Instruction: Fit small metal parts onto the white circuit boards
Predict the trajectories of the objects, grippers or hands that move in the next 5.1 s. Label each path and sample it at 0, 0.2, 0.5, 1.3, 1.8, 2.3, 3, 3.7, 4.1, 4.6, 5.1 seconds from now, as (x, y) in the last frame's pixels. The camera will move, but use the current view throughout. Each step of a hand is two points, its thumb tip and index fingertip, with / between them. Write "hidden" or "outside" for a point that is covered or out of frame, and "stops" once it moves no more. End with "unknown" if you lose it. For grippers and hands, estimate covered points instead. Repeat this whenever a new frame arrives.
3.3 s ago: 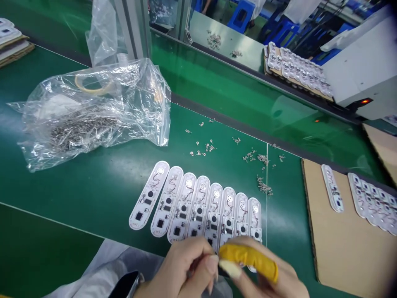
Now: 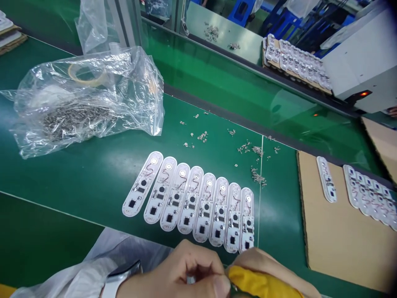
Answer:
small metal part: (228, 280) (234, 257) (224, 204) hidden hidden hidden hidden hidden hidden hidden hidden
small metal part: (236, 165) (236, 165) (236, 165) (236, 165) (226, 236) (244, 258) (241, 208) hidden hidden hidden hidden
small metal part: hidden hidden hidden hidden hidden hidden hidden hidden (191, 134) (238, 239) (268, 263)
left hand: (230, 285)/outside (235, 278)/(229, 294) (217, 246)/(225, 239) (215, 241)/(226, 235) (219, 243)/(219, 243) (244, 252)/(235, 280) (235, 251)/(242, 243) (235, 248)/(237, 244) unknown

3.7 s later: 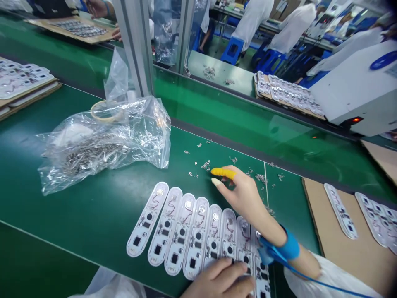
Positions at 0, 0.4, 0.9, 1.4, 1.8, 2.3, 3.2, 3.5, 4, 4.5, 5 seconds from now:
small metal part: hidden (195, 162) (250, 292) outside (266, 254) (266, 257) (265, 261) (267, 259) (266, 256) (265, 260) hidden
right hand: (218, 175)/(213, 172) (197, 161)/(198, 162) unknown

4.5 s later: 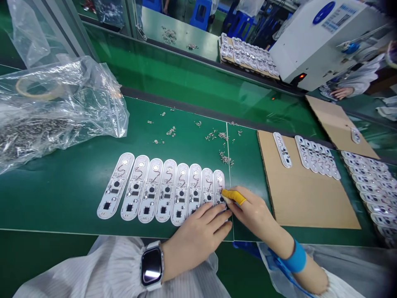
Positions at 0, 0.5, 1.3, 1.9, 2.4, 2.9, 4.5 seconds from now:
white oval circuit board: (116, 185) (116, 185) (116, 185) (116, 185) (116, 185) (116, 185) (113, 126)
white oval circuit board: (135, 188) (135, 188) (135, 188) (135, 188) (135, 188) (135, 188) (138, 136)
white oval circuit board: (180, 195) (180, 195) (183, 193) (176, 221) (185, 94) (174, 73) (109, 6)
white oval circuit board: (194, 195) (194, 195) (196, 194) (193, 229) (201, 99) (186, 78) (129, 21)
white oval circuit board: (208, 198) (208, 198) (209, 196) (211, 229) (236, 86) outside outside
white oval circuit board: (220, 199) (220, 199) (221, 198) (223, 224) (239, 100) (208, 76) outside
left hand: (222, 231)/(231, 222) (223, 229)/(230, 221) (197, 229)/(203, 208) (187, 261)/(195, 252) (190, 109)/(200, 114) (185, 89)/(193, 80) (106, 155)/(138, 156)
right hand: (227, 197)/(224, 197) (234, 194)/(229, 190) (206, 241)/(208, 210) (214, 279)/(214, 236) (239, 122)/(226, 116) (202, 97)/(200, 87) unknown

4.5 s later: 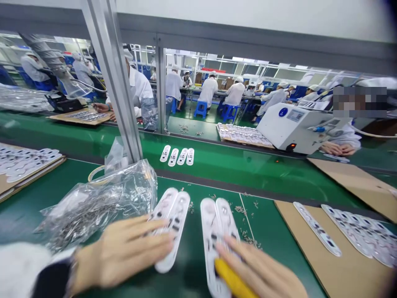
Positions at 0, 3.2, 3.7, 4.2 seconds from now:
white oval circuit board: (159, 223) (202, 159) stops
white oval circuit board: (174, 231) (225, 161) stops
white oval circuit board: (317, 228) (339, 228) (343, 235) (347, 283)
white oval circuit board: (347, 231) (347, 231) (345, 232) (334, 271)
pair of white oval circuit boards: (369, 236) (369, 236) (367, 239) (355, 273)

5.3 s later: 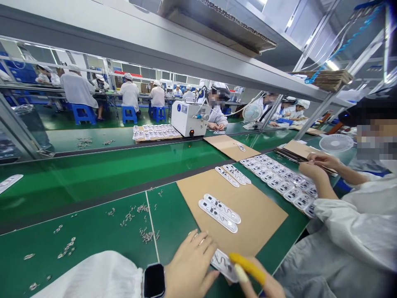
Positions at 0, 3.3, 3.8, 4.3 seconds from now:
set of three white oval circuit boards: (233, 175) (233, 175) (227, 172) (227, 207)

